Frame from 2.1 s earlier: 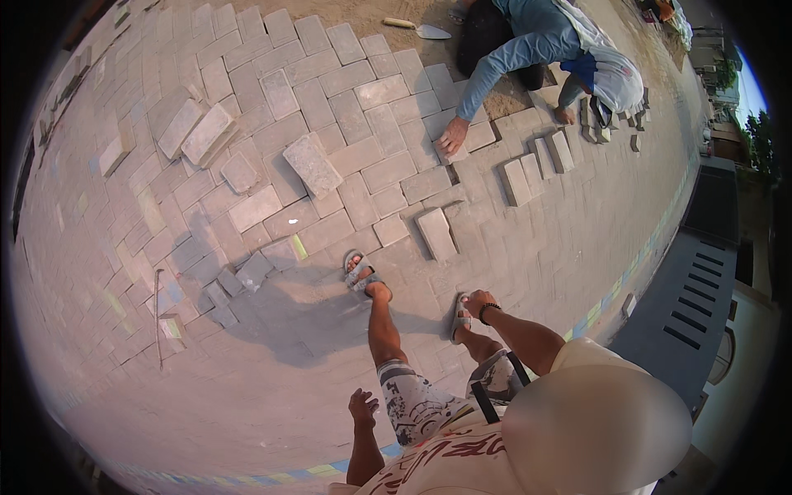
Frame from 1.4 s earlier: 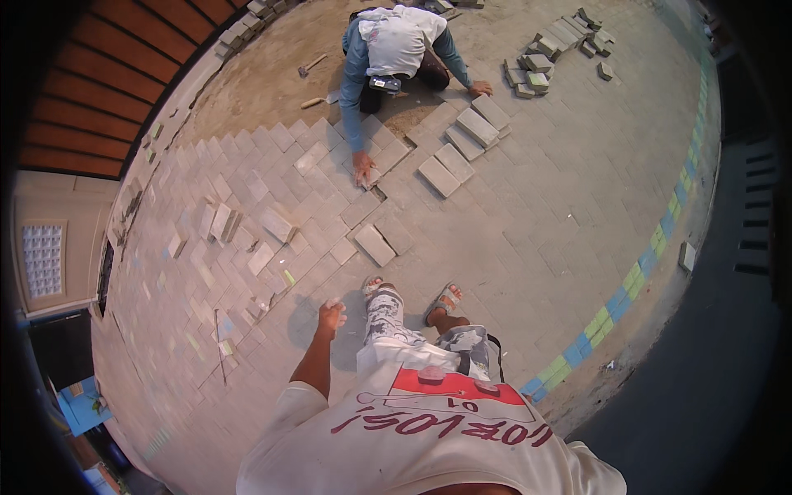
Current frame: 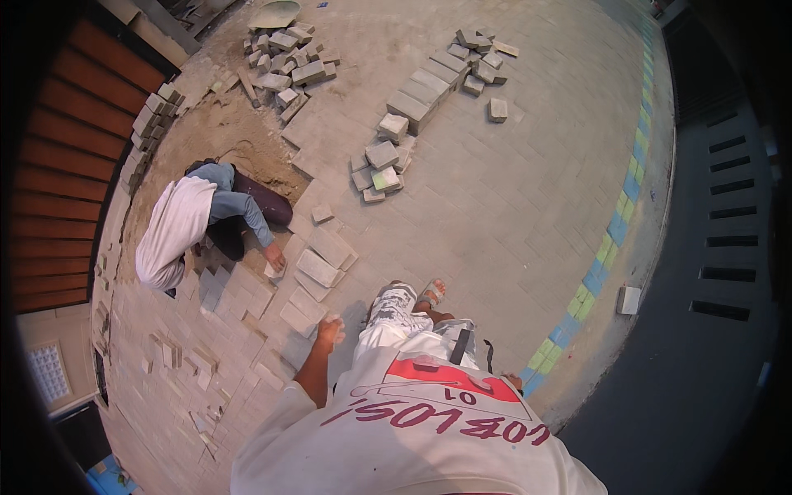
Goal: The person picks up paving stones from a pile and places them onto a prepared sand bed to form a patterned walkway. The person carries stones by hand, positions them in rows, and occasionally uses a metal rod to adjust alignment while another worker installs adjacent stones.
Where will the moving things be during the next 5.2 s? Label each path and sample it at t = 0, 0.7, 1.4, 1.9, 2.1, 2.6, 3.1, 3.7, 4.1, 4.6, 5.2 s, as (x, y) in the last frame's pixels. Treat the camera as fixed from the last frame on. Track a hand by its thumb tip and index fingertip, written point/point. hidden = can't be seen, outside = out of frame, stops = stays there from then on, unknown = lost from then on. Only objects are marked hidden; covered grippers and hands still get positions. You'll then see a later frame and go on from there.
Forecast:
pale gray paving stone: (394, 127) (394, 127) (394, 127) (394, 127) (395, 135) (391, 130) (422, 150) (413, 133) (409, 150) (392, 135) (388, 136)
left hand: (340, 321)/(338, 318) (355, 200)/(354, 201) (460, 248)/(457, 253) (560, 277)/(560, 288) (569, 271)/(571, 283) (563, 280)/(564, 287) (458, 226)/(453, 235) (408, 133)/(392, 152) (407, 147)/(395, 169) (402, 139)/(401, 154) (440, 298)/(441, 300)
right hand: (505, 371)/(504, 371) (534, 217)/(530, 217) (484, 87)/(482, 89) (407, 136)/(398, 118) (400, 138)/(394, 118) (398, 135)/(390, 118) (416, 140)/(417, 150) (409, 103)/(419, 125) (538, 113)/(544, 118) (542, 109)/(546, 115) (457, 117)/(459, 118)

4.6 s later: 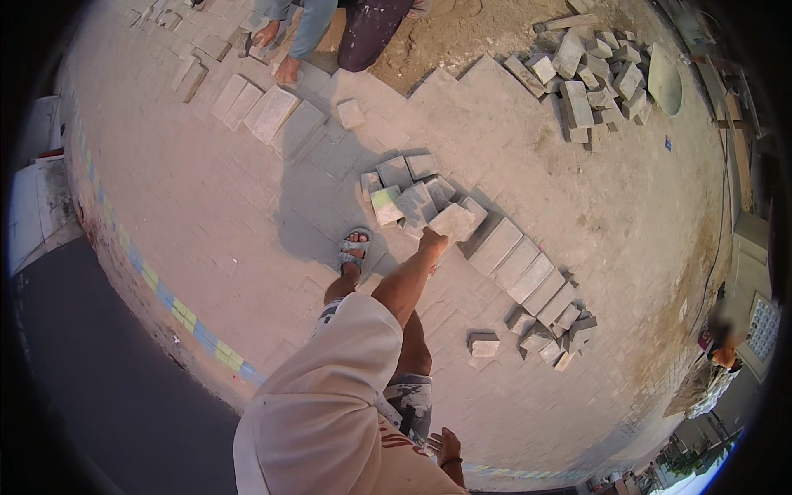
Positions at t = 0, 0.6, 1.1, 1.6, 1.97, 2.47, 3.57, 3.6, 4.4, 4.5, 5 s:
pale gray paving stone: (452, 224) (433, 230) hidden hidden hidden hidden hidden hidden hidden hidden hidden
hooked metal rebar rod: hidden (152, 5) (152, 5) (152, 5) (152, 5) (152, 5) (152, 5) (152, 5) outside outside (111, 25)
left hand: (444, 237)/(426, 231) (231, 278)/(233, 278) (172, 300)/(180, 300) (113, 248)/(118, 248) (103, 212)/(108, 213) (74, 136)/(77, 138) (146, 12)/(148, 12) (149, 11)/(151, 11) outside outside (103, 32)/(104, 33)
right hand: (444, 430)/(442, 427) (439, 342)/(444, 339) (279, 199)/(284, 206) (144, 123)/(148, 125) (138, 93)/(143, 88) (128, 80)/(133, 80) unknown

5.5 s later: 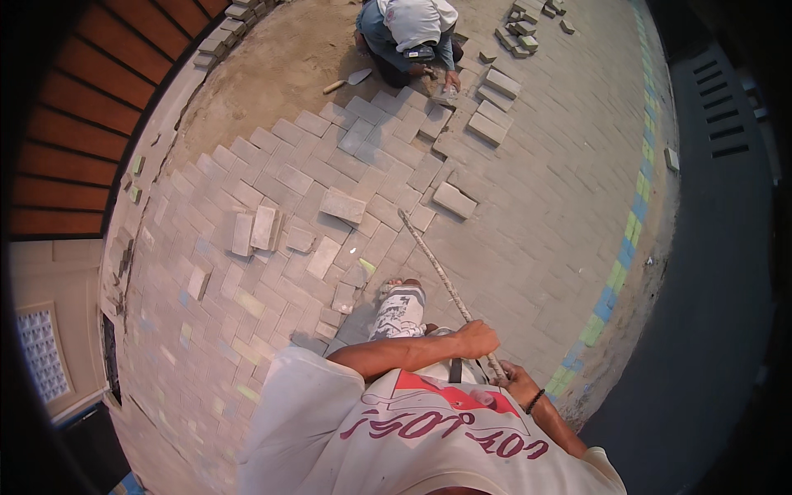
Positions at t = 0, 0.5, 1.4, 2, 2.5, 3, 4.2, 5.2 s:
hooked metal rebar rod: (453, 297) (531, 249) (559, 155) (564, 140) (545, 149) (527, 142) (552, 137) (545, 127)
left hand: (482, 348)/(484, 347) (390, 250)/(387, 239) (507, 279)/(497, 283) (511, 274)/(502, 276) (507, 283)/(499, 284) (496, 225)/(489, 228) (452, 197)/(435, 203) (451, 203)/(433, 206)
right hand: (489, 380)/(488, 370) (555, 308)/(557, 305) (594, 168)/(591, 167) (585, 151)/(586, 150) (577, 151)/(570, 149) (563, 140)/(552, 135) (589, 119)/(583, 117) (567, 116)/(565, 113)

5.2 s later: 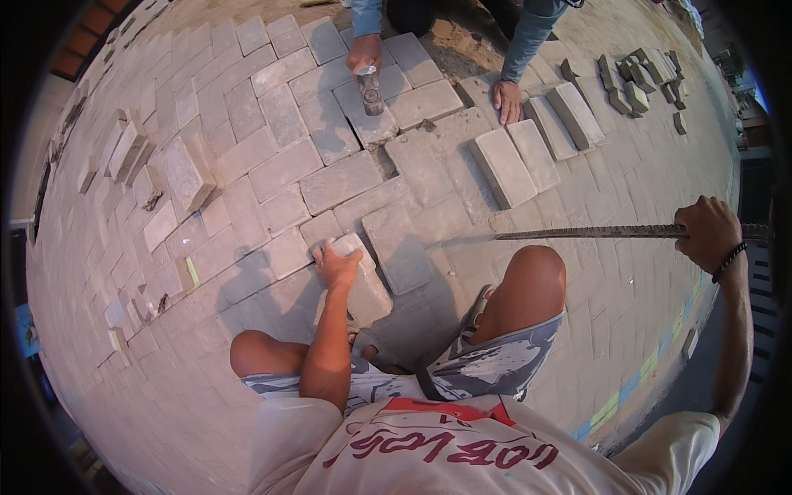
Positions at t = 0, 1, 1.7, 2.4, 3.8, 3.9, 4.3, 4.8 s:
hooked metal rebar rod: (631, 231) (659, 317) (671, 343) hidden (656, 318) (651, 313) (649, 310) (669, 303)
gray rectangular paving stone: (360, 282) (514, 218) (591, 201) (597, 185) (598, 183) (581, 176) (594, 174) (594, 174)
left hand: (359, 255)/(328, 241) (490, 201)/(466, 167) (577, 178)/(548, 185) (441, 232)/(404, 220) (595, 217)/(598, 179) (605, 201)/(609, 168) (581, 272)/(588, 258) (446, 219)/(442, 203)
right hand: (692, 242)/(691, 233) (701, 356)/(704, 343) (686, 356)/(686, 360) unknown

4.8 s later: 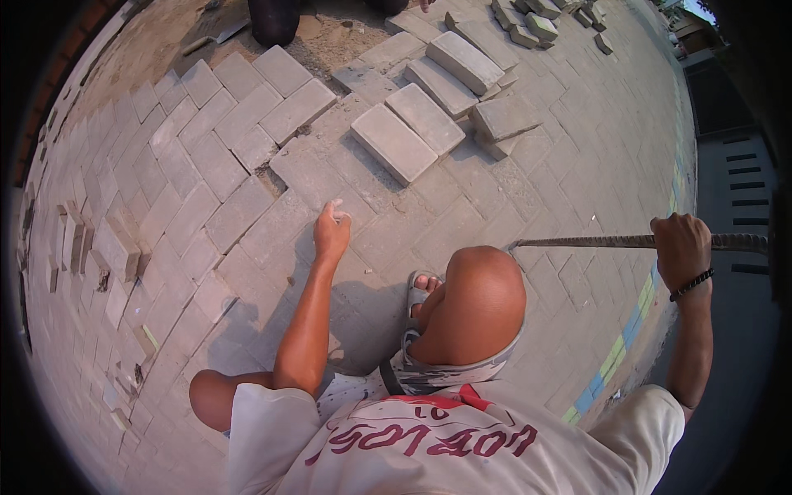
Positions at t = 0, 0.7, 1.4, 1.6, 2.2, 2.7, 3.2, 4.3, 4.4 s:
hooked metal rebar rod: (637, 241) (570, 214) (625, 264) (628, 270) (566, 70) outside outside (304, 20) (304, 20)
gray rectangular paving stone: (394, 144) (394, 144) (395, 148) (406, 149) (420, 171) (420, 171) (420, 171) (460, 210) (475, 220)
left hand: (350, 218)/(344, 203) (317, 223)/(302, 212) (371, 130)/(352, 117) (388, 135)/(367, 122) (368, 203)/(345, 191) (198, 171)/(188, 142) (183, 307)/(176, 293) (419, 153)/(456, 137) (417, 154)/(458, 139)
right hand: (668, 242)/(665, 245) (648, 261)/(640, 227) (660, 285)/(658, 263) (665, 287)/(666, 265) (653, 80)/(641, 60) outside outside (458, 247)/(464, 196) (473, 255)/(481, 207)

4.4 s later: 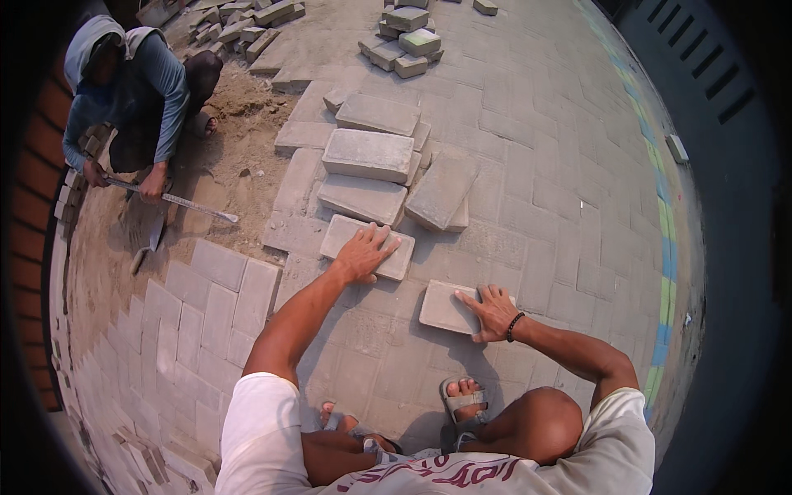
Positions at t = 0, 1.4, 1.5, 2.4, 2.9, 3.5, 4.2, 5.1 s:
gray rectangular paving stone: (460, 309) (444, 118) (444, 118) (444, 118) hidden hidden hidden hidden
gray rectangular paving stone: (366, 246) (362, 248) (361, 248) (438, 277) (435, 283) stops
left hand: (373, 278)/(400, 240) (393, 268)/(419, 243) (395, 270)/(421, 248) (283, 324)/(290, 308) (245, 312)/(225, 304) unknown
right hand: (478, 339)/(460, 293) (471, 195)/(463, 162) (496, 232)/(490, 201) (441, 303)/(440, 266) (380, 263)/(354, 224) (280, 239)/(276, 209) (276, 235)/(272, 214) (273, 237)/(278, 230)

